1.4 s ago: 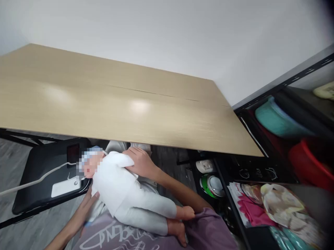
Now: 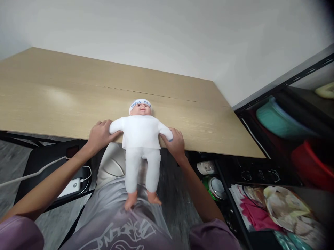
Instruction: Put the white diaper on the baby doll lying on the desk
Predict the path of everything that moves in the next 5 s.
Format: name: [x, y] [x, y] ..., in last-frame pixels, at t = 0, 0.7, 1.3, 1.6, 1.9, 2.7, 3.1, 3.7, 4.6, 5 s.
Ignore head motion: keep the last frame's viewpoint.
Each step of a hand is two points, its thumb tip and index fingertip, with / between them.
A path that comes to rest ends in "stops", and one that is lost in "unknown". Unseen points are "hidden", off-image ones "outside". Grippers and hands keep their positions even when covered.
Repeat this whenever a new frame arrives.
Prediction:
baby doll in white outfit: [142, 142] [140, 114] [140, 100] [141, 94] [141, 89] [141, 89] [139, 88] stops
white diaper: [141, 172] [141, 172] [141, 172] [141, 172] [141, 172] [141, 172] [141, 172] [141, 172] [142, 161] [137, 154]
left hand: [121, 131]/[112, 128] [124, 108]/[117, 105] [126, 94]/[119, 93] [127, 88]/[120, 87] [126, 86]/[120, 81] [118, 87]/[116, 80] [114, 92]/[108, 82] [124, 161]/[126, 162] [137, 174]/[130, 156] [134, 157]/[130, 151]
right hand: [161, 133]/[165, 131] [157, 111]/[161, 111] [155, 98]/[159, 100] [154, 92]/[158, 93] [156, 90]/[161, 88] [160, 94]/[163, 90] [163, 100]/[170, 91] [158, 165]/[159, 161] [149, 170]/[155, 157] [146, 158]/[152, 148]

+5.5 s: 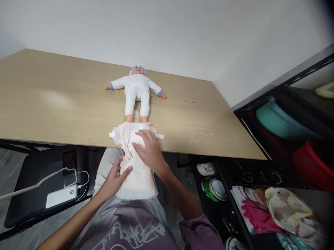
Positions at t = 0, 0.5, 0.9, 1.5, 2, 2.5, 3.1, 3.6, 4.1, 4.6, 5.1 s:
white diaper: [136, 159] [134, 148] [134, 147] [134, 147] [134, 147] [135, 145] stops
left hand: [132, 165]/[129, 158] [110, 145]/[110, 140] [116, 135]/[113, 134] [116, 136]/[111, 133] [116, 134]/[110, 129] [116, 128]/[117, 127] [111, 135]/[108, 138] [116, 130]/[111, 130] [121, 125]/[116, 128] [124, 128]/[121, 130] [122, 130]/[120, 131]
right hand: [134, 142]/[134, 132] [124, 143]/[128, 128] [123, 143]/[127, 129] [123, 143]/[128, 129] [123, 143]/[127, 129] [124, 144]/[127, 129] [124, 143]/[127, 129] [124, 143]/[128, 129] [125, 142]/[130, 127] [125, 127]/[121, 128] [123, 131]/[124, 131]

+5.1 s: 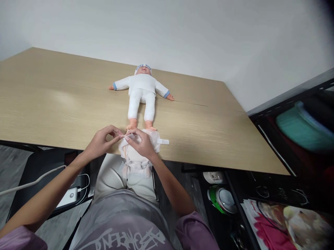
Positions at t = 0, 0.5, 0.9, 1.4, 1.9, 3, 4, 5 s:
baby doll in white outfit: [142, 89] [142, 89] [142, 89] [142, 89] [142, 89] [142, 89] [142, 89] [142, 77]
white diaper: [139, 152] [139, 152] [139, 151] [139, 151] [139, 151] [136, 151] [137, 152] [139, 160]
left hand: [124, 136]/[121, 136] [127, 137]/[122, 142] [128, 138]/[125, 141] [128, 136]/[126, 139] [126, 134]/[126, 136] [107, 136]/[105, 136] [116, 126]/[120, 116] [159, 99]/[161, 88]
right hand: [125, 137]/[126, 137] [127, 137]/[128, 138] [128, 136]/[130, 137] [128, 136]/[131, 136] [129, 135]/[130, 135] [124, 139]/[123, 132] [131, 150]/[130, 136] [129, 137]/[131, 123]

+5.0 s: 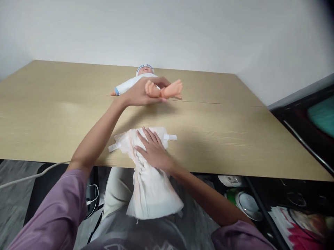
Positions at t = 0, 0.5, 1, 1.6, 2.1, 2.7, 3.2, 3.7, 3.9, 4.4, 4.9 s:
baby doll in white outfit: [145, 81] [149, 79] [144, 87] [144, 93] [143, 94] [144, 92] [146, 90] [146, 101] stops
white diaper: [149, 172] [147, 121] [146, 120] [144, 117] [144, 119] [145, 114] [146, 95] [146, 112] [146, 112] [146, 116] [145, 117]
left hand: [167, 105]/[168, 92] [163, 87]/[165, 75] [162, 101]/[163, 92] [128, 127]/[136, 123] [135, 131]/[136, 126] [135, 110]/[136, 111] [140, 77]/[138, 84] [140, 98]/[138, 105] [133, 99]/[131, 98] [164, 110]/[160, 103] [160, 114]/[159, 101]
right hand: [135, 147]/[137, 131] [135, 105]/[138, 96] unknown

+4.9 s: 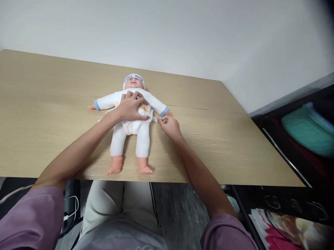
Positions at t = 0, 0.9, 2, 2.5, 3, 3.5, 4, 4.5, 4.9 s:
white diaper: [133, 122] [132, 122] [131, 121] [131, 120] [132, 121] [133, 120] [132, 120] [132, 120] [133, 114]
left hand: [148, 119]/[148, 105] [146, 118]/[147, 105] [112, 116]/[108, 114] [110, 117]/[100, 121] [125, 102]/[121, 111] [124, 103]/[120, 103] [110, 96]/[113, 99] [128, 139]/[122, 139] [130, 127]/[124, 128]
right hand: [157, 118]/[161, 123] [142, 104]/[145, 111] [122, 105]/[120, 98] [119, 113]/[122, 96] [115, 112]/[118, 93] [126, 106]/[121, 97] [138, 102]/[135, 86] [140, 139]/[139, 139] [133, 128]/[136, 130]

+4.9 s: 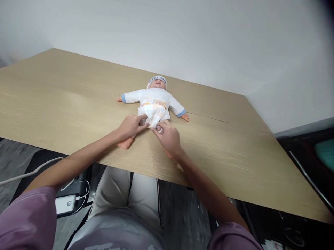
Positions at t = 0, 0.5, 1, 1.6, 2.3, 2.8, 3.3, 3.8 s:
left hand: [150, 125]/[144, 125] [149, 122]/[145, 122] [148, 122]/[140, 114] [148, 120]/[141, 116] unknown
right hand: [153, 126]/[154, 129] [150, 133]/[152, 126] [157, 123]/[165, 121] [155, 124]/[158, 127] [157, 122]/[159, 127] [158, 125]/[158, 124] [176, 117]/[177, 113] [171, 105]/[175, 103]

